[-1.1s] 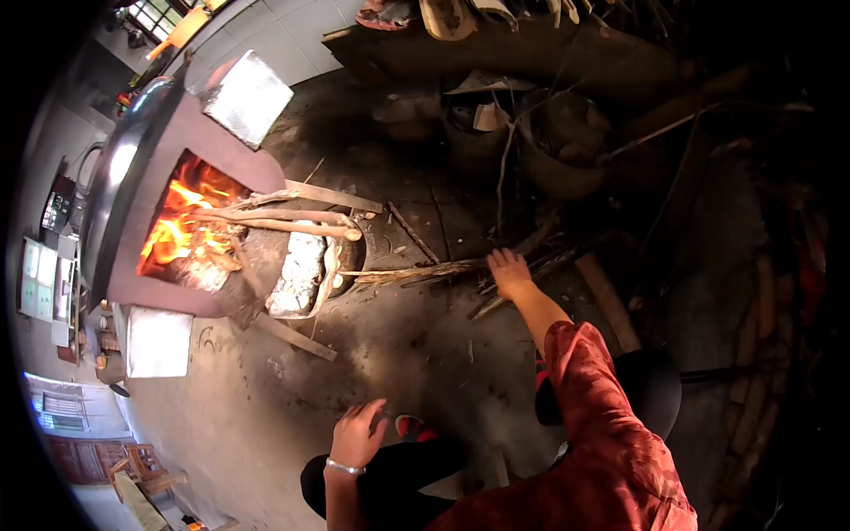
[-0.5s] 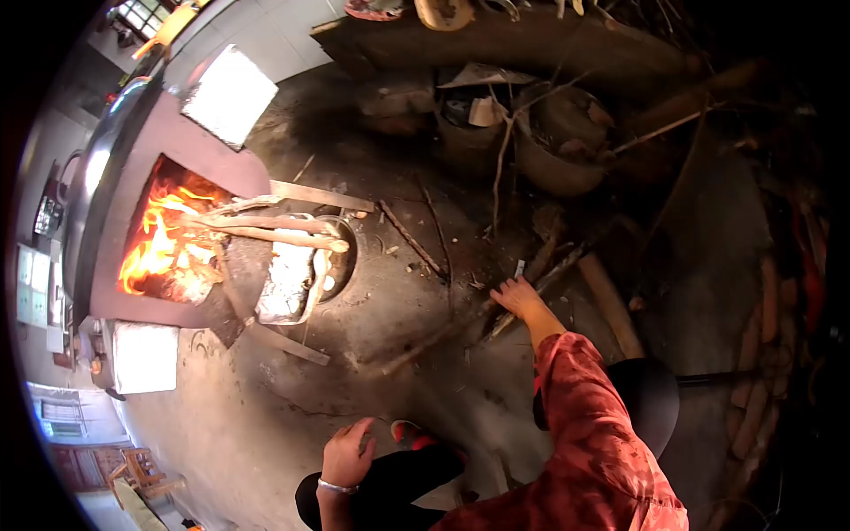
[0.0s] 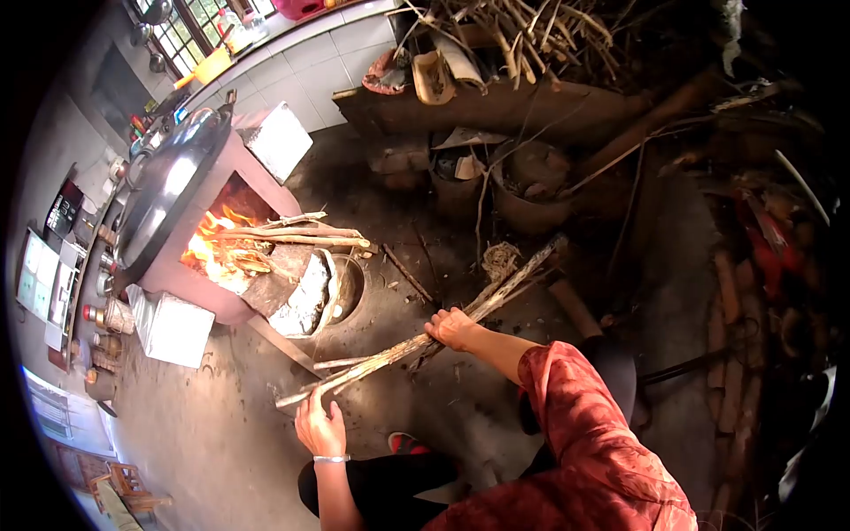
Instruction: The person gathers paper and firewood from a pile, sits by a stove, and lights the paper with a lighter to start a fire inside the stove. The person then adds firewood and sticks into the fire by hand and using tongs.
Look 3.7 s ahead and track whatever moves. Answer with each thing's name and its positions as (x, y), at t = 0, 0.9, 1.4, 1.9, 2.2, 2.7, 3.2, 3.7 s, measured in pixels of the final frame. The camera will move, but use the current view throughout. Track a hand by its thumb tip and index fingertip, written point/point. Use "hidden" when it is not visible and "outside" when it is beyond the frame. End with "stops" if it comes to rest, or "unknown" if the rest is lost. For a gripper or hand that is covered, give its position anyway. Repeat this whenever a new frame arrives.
long forked branch with root end: (412, 345) (437, 337) (372, 319) (287, 340) (254, 367) (260, 342) (266, 318) (292, 275)
shorter wooden stick: (502, 292) (516, 271) (543, 216) (526, 222) (526, 220) (526, 221) (527, 218) (527, 214)
left hand: (332, 406)/(315, 384) (356, 419)/(345, 398) (307, 485)/(293, 455) outside/(325, 523) (336, 515)/(332, 510) (301, 420)/(303, 420) (301, 366)/(306, 367) (337, 303)/(338, 306)
right hand: (449, 336)/(439, 328) (500, 275)/(489, 257) (541, 222)/(546, 219) (527, 229)/(530, 228) (528, 230)/(532, 229) (529, 230)/(532, 229) (528, 228)/(534, 229) (523, 225)/(529, 227)

